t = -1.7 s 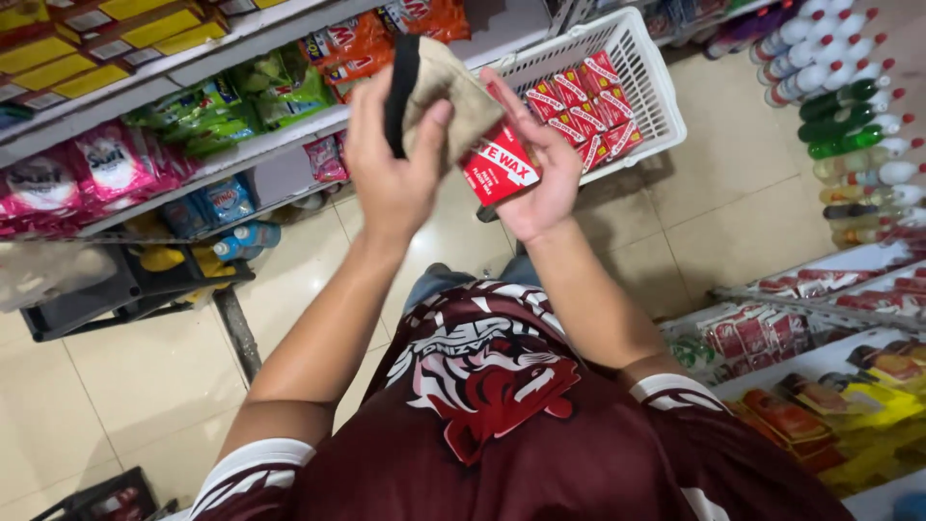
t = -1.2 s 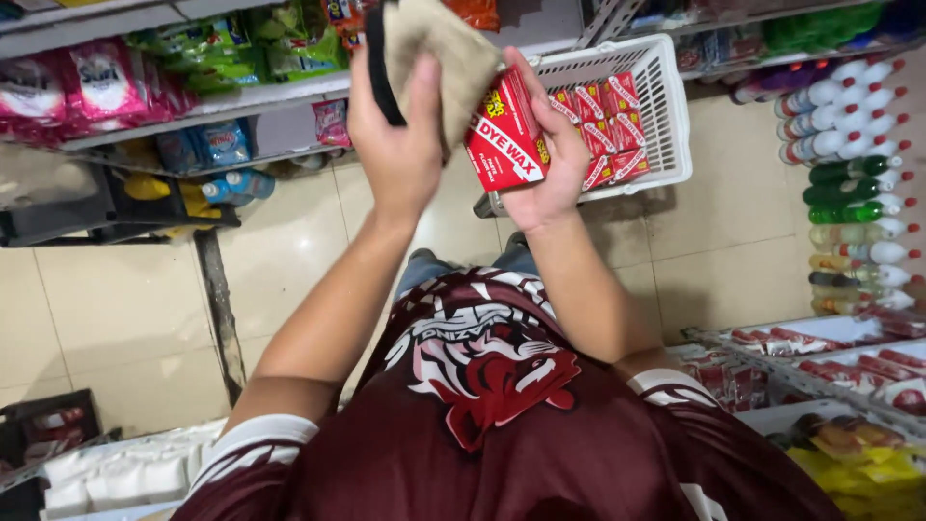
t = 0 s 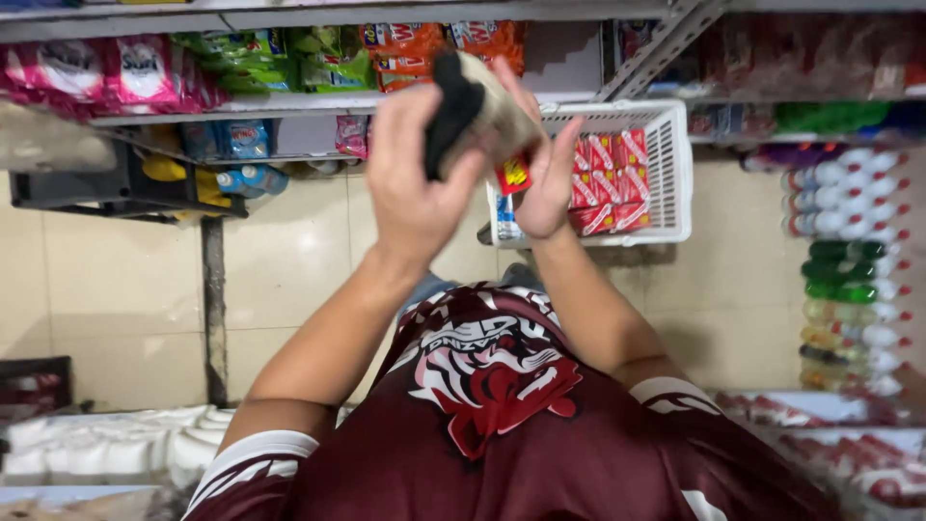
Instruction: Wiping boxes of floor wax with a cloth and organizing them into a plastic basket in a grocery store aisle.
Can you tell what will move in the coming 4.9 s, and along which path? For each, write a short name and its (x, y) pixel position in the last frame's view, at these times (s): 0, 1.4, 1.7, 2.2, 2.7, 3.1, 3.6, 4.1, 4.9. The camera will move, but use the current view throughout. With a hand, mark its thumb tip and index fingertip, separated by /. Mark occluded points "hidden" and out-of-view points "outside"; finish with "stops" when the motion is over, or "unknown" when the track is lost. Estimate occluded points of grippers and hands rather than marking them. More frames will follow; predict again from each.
beige cloth with black trim: (477, 113) (526, 138) (514, 175) (474, 157) (467, 138) (487, 116) (520, 147) (597, 101) (457, 19)
red floor wax box: (514, 156) (568, 143) (521, 100) (492, 115) (510, 132) (539, 137) (607, 117) (607, 71) (535, 96)
left hand: (480, 147)/(446, 92) (531, 162)/(510, 101) (513, 196)/(498, 157) (488, 184)/(449, 146) (477, 164)/(439, 128) (496, 142)/(466, 108) (523, 180)/(499, 131) (600, 131)/(598, 70) (463, 26)/outside
right hand: (579, 126)/(496, 69) (582, 124)/(558, 69) (560, 59)/(502, 101) (513, 77)/(474, 113) (537, 94)/(494, 105) (588, 101)/(549, 108) (616, 112)/(636, 78) (648, 60)/(606, 43) (562, 59)/(511, 55)

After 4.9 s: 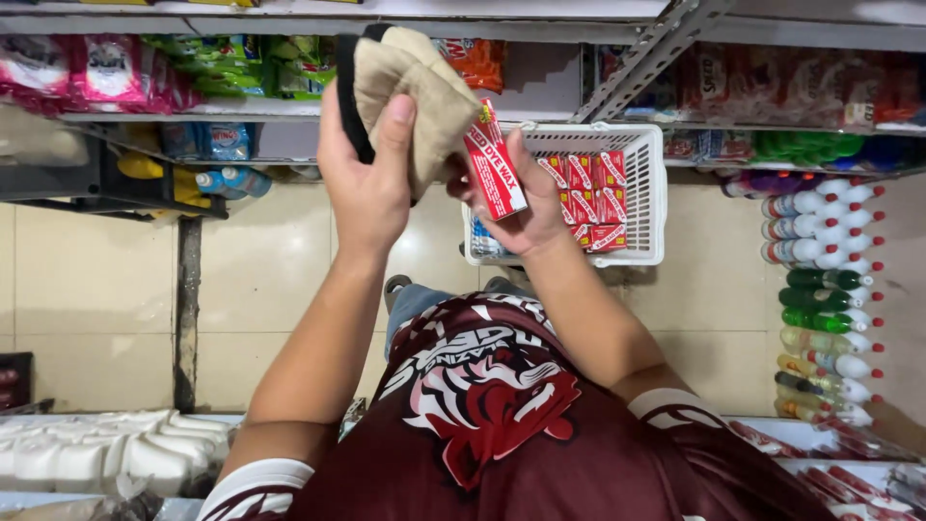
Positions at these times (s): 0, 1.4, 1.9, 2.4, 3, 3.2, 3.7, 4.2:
beige cloth with black trim: (405, 101) (516, 185) (523, 214) (530, 197) (561, 145) (563, 184) (533, 204) (521, 239)
red floor wax box: (492, 162) (605, 163) (611, 121) (592, 105) outside outside outside hidden
left hand: (410, 110)/(389, 71) (511, 182)/(518, 157) (518, 210)/(519, 174) (532, 204)/(554, 105) (557, 150)/(576, 64) (559, 191)/(584, 121) (553, 220)/(570, 170) (522, 237)/(543, 195)
right hand: (517, 130)/(469, 121) (637, 152)/(626, 129) (622, 152)/(646, 121) (603, 153)/(638, 86) (642, 10)/outside outside outside outside

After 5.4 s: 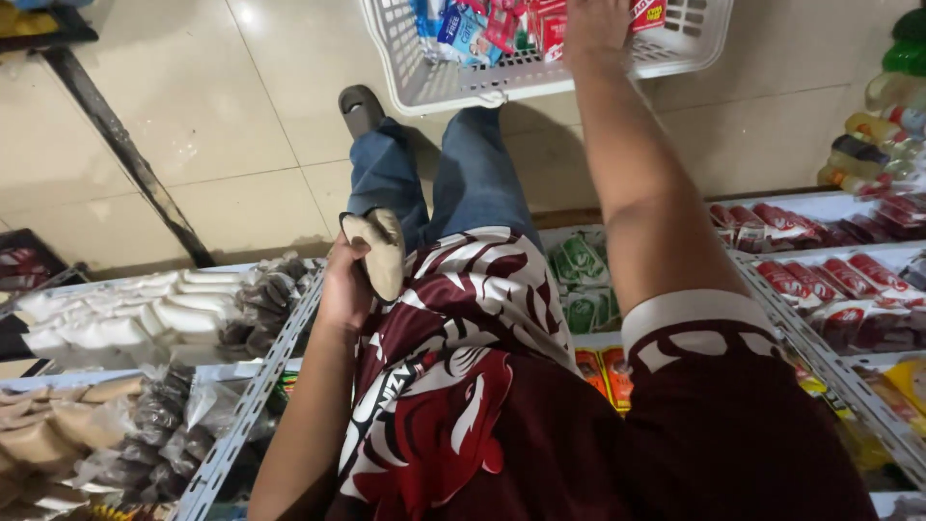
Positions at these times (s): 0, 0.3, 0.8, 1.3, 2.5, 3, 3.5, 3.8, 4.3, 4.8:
beige cloth with black trim: (379, 249) (373, 251) (338, 293) (218, 467) outside (140, 489) (192, 513) (59, 520) outside outside
red floor wax box: (558, 35) (556, 49) (385, 363) outside outside outside outside outside outside outside
left hand: (362, 254)/(373, 223) (359, 252)/(371, 214) (310, 307)/(298, 242) (243, 449)/(131, 469) (13, 458)/outside (170, 462)/(7, 514) (209, 492)/(73, 520) (95, 495)/outside (103, 518)/outside (58, 509)/outside

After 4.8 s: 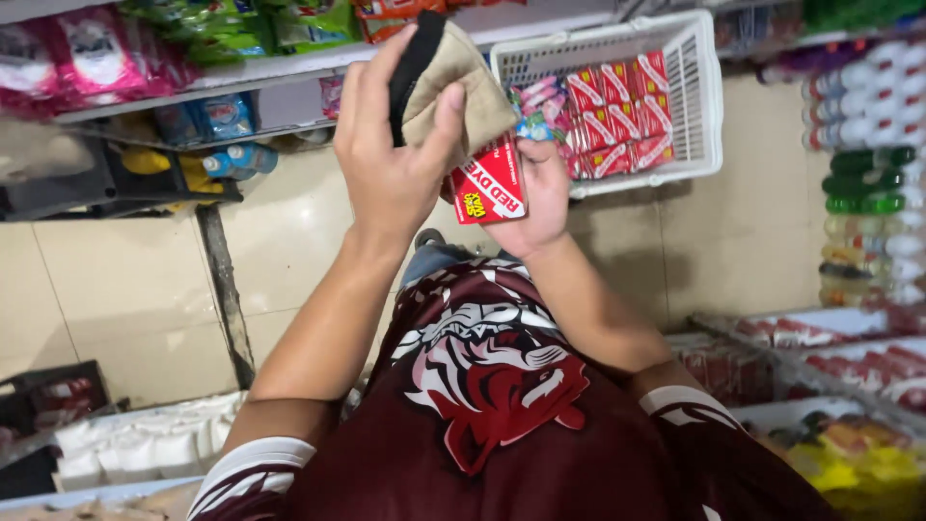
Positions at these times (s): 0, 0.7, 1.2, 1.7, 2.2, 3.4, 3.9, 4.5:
beige cloth with black trim: (449, 87) (386, 75) (380, 70) (420, 85) (507, 112) (521, 131) (534, 121) (503, 151)
red floor wax box: (488, 177) (458, 151) (454, 158) (480, 168) (526, 172) (555, 120) (538, 79) (484, 102)
left hand: (464, 94)/(415, 35) (396, 88)/(332, 41) (395, 88)/(326, 37) (433, 100)/(381, 45) (504, 132)/(477, 69) (527, 142)/(496, 92) (532, 122)/(499, 73) (504, 157)/(468, 107)
right hand: (524, 139)/(482, 111) (485, 95)/(437, 85) (490, 111)/(442, 95) (489, 118)/(470, 72) (538, 135)/(540, 76) (594, 99)/(568, 58) (563, 84)/(535, 50) (525, 95)/(491, 59)

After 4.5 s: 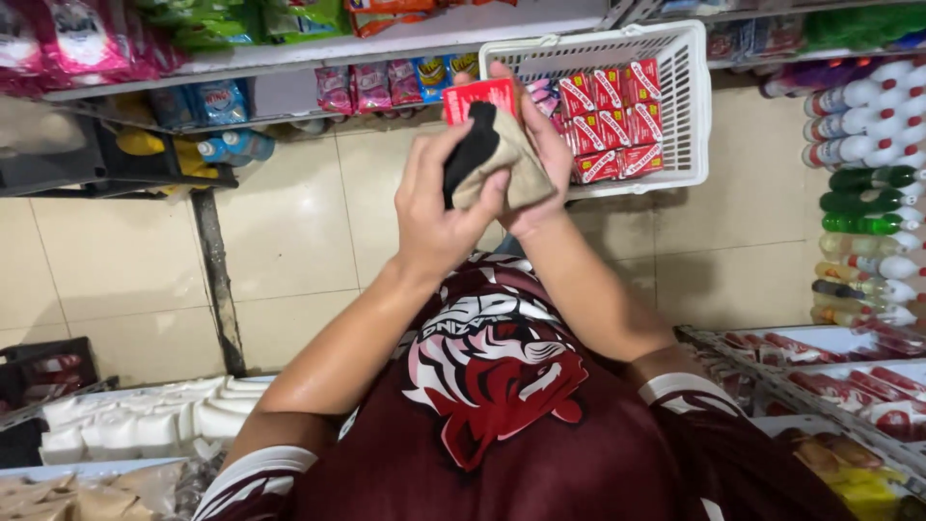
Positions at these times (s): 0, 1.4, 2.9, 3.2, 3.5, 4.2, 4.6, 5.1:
beige cloth with black trim: (496, 159) (480, 123) (457, 101) (499, 151) (471, 98) (499, 130) (494, 153) (415, 120)
red floor wax box: (480, 107) (512, 111) (494, 171) (498, 93) (494, 181) (512, 187) (545, 170) (475, 186)
left hand: (497, 165)/(463, 114) (484, 135)/(443, 85) (472, 123)/(426, 71) (504, 160)/(474, 110) (476, 92)/(453, 55) (506, 129)/(484, 76) (500, 147)/(483, 92) (415, 112)/(392, 64)
right hand: (522, 102)/(490, 64) (536, 101)/(490, 71) (509, 118)/(494, 82) (529, 96)/(508, 82) (502, 162)/(504, 117) (504, 208)/(531, 107) (499, 211)/(536, 95) (483, 224)/(479, 95)

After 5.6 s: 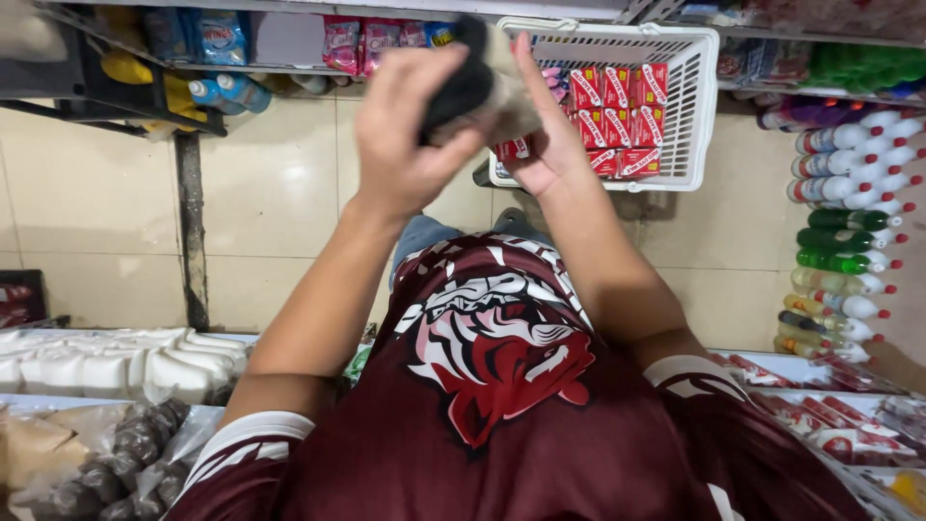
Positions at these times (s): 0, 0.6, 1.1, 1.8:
beige cloth with black trim: (480, 87) (507, 85) (553, 64) (598, 162)
red floor wax box: (511, 142) (544, 93) (618, 100) (699, 49)
left hand: (484, 117)/(451, 50) (510, 117)/(479, 67) (552, 77)/(539, 19) (608, 164)/(615, 122)
right hand: (528, 45)/(482, 66) (574, 69)/(540, 67) (653, 78)/(625, 61) (762, 47)/(715, 11)

